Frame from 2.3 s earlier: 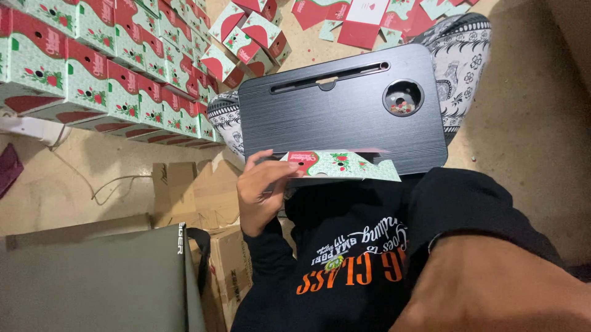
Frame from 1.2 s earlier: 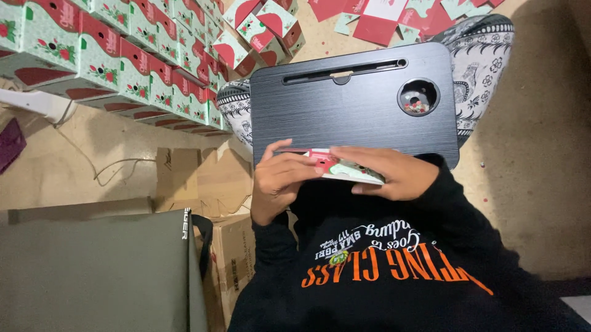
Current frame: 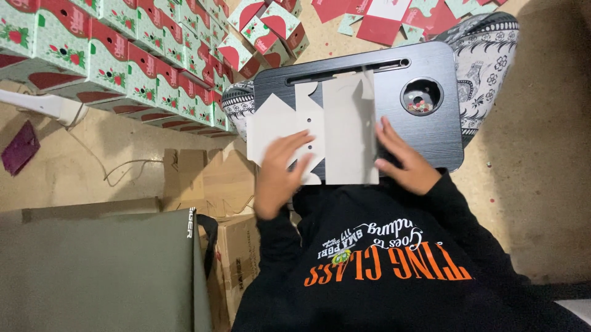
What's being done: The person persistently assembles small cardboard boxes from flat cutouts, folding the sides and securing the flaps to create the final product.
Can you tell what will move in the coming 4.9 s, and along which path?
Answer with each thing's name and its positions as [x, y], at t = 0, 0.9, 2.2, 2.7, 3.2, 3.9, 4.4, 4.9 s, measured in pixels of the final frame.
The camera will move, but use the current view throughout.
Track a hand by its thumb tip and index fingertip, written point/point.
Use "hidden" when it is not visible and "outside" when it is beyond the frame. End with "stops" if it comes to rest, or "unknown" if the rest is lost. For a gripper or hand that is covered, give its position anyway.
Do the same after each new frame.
red and mint cardboard box cutout: [319, 132] [313, 134] [313, 129] [315, 124] [324, 112] [346, 99] [359, 93] [359, 94]
left hand: [312, 154]/[315, 137] [360, 156]/[357, 123] [375, 146]/[360, 115] [378, 165]/[379, 116] [367, 167]/[374, 138] [373, 150]/[355, 114] [371, 144]/[374, 125] [371, 144]/[376, 124]
right hand: [376, 164]/[375, 128] [361, 161]/[361, 130] [357, 189]/[358, 158] [377, 171]/[377, 138] [401, 129]/[412, 102] [383, 155]/[380, 146] [379, 156]/[382, 155] [380, 155]/[378, 152]

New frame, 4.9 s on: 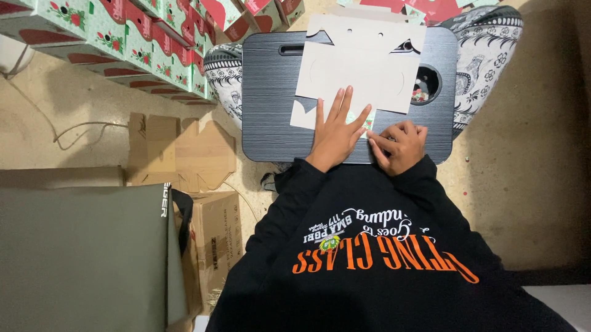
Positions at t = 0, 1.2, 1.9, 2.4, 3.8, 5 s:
red and mint cardboard box cutout: [358, 74] [358, 72] [366, 66] [367, 68] [368, 69] [337, 87]
left hand: [364, 129]/[372, 108] [366, 130]/[365, 96] [363, 142]/[366, 110] [363, 140]/[366, 108] [362, 132]/[367, 110] [361, 130]/[362, 108]
right hand: [372, 141]/[371, 137] [388, 124]/[394, 107] [364, 141]/[373, 104] [372, 113]/[383, 75] [365, 130]/[381, 87] [374, 153]/[376, 139]

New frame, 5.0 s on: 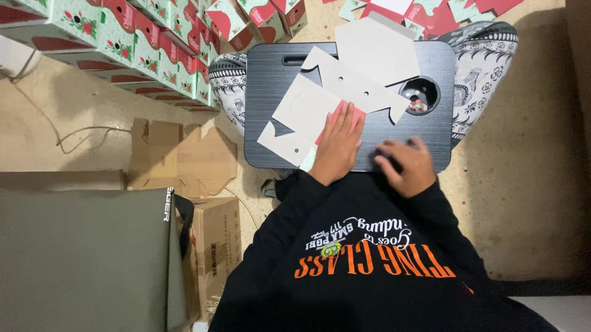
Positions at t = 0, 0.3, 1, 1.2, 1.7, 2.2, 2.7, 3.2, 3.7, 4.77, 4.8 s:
red and mint cardboard box cutout: [340, 97] [342, 99] [346, 103] [347, 103] [347, 103] [346, 102] [346, 101] [338, 108] [328, 120] [331, 125] [331, 125]
left hand: [363, 139]/[364, 117] [365, 146]/[367, 123] [368, 155]/[367, 141] [371, 155]/[373, 134] [369, 157]/[373, 134] [371, 156]/[375, 129] [370, 166]/[371, 136] [392, 176]/[392, 134] [375, 164]/[374, 127] [374, 167]/[375, 136] [374, 167]/[375, 137]
right hand: [376, 161]/[377, 148] [390, 148]/[403, 119] [369, 153]/[376, 117] [374, 153]/[382, 117] [373, 151]/[386, 115] [376, 140]/[395, 101] [373, 128]/[382, 93] [362, 142]/[361, 115] [390, 166]/[389, 141] [375, 141]/[379, 105] [374, 141]/[377, 106]

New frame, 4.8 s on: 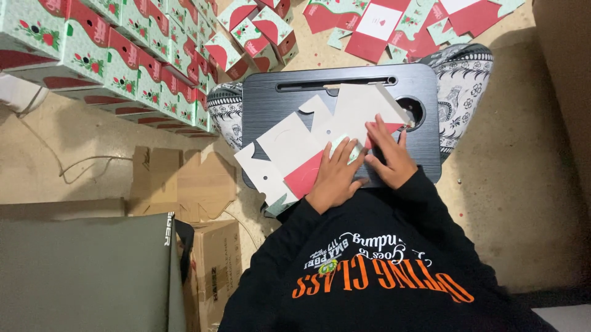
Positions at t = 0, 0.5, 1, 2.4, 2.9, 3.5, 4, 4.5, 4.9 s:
red and mint cardboard box cutout: [323, 143] [326, 142] [322, 130] [319, 104] [318, 104] [357, 92] [362, 95] stops
left hand: [367, 181]/[366, 152] [369, 180]/[367, 149] [367, 173]/[362, 145] [359, 172]/[355, 142] [360, 170]/[356, 142] [351, 159]/[344, 133] [357, 160]/[344, 135] [357, 161]/[345, 135] [366, 168]/[344, 132]
right hand: [365, 157]/[365, 124] [371, 151]/[378, 119] [364, 165]/[370, 131] [359, 193]/[353, 149] [363, 183]/[361, 138] [370, 193]/[357, 150] [374, 167]/[379, 138] [373, 170]/[377, 128] [377, 173]/[373, 129]

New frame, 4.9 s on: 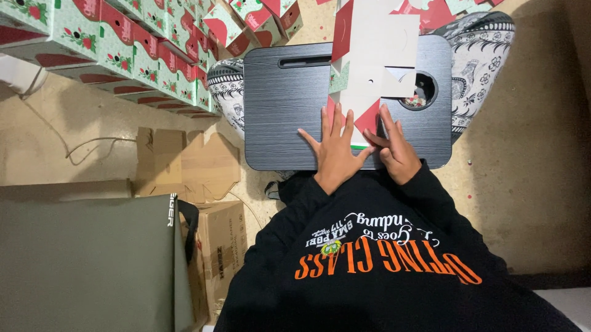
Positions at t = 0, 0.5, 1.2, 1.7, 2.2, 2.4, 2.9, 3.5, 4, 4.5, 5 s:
red and mint cardboard box cutout: [371, 74] [371, 74] [371, 74] [385, 76] [388, 83] [391, 83] [386, 96] [386, 98] [387, 101] [380, 104] [374, 99]
left hand: [373, 149]/[350, 112] [373, 150]/[352, 113] [371, 152]/[350, 112] [364, 159]/[348, 109] [362, 152]/[358, 123] [357, 155]/[357, 126] [339, 162]/[346, 133] [372, 170]/[369, 127] [374, 172]/[366, 128] [375, 173]/[362, 135] [373, 168]/[360, 135]
right hand: [383, 155]/[381, 108] [380, 165]/[385, 115] [366, 130]/[377, 80] [368, 181]/[366, 124] [405, 152]/[403, 119] [403, 150]/[398, 124] [360, 159]/[358, 116] [367, 159]/[367, 108] [372, 144]/[387, 98] [420, 137]/[432, 98] [410, 129]/[427, 78]

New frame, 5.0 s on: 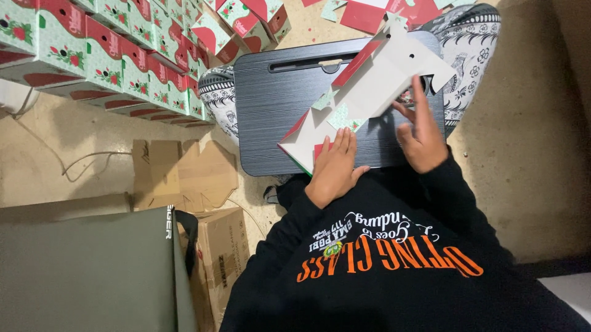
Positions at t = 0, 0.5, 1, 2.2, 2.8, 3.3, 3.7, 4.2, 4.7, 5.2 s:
red and mint cardboard box cutout: [365, 98] [359, 103] [360, 103] [313, 119] [312, 120] [311, 121] [313, 114] [320, 114] [330, 116] [323, 111]
left hand: [369, 167]/[354, 135] [369, 165]/[362, 124] [371, 166]/[362, 127] [368, 161]/[356, 124] [368, 163]/[365, 128] [371, 159]/[369, 128] [364, 167]/[371, 142] [332, 132]/[312, 110] [345, 129]/[341, 126] [345, 130]/[348, 132]
right hand: [401, 127]/[416, 74] [360, 144]/[366, 99] [367, 133]/[384, 88] [375, 146]/[388, 98] [387, 122]/[401, 87] [377, 116]/[395, 81] [379, 122]/[393, 100] [386, 128]/[388, 126] [387, 126]/[390, 121] [369, 137]/[374, 99]

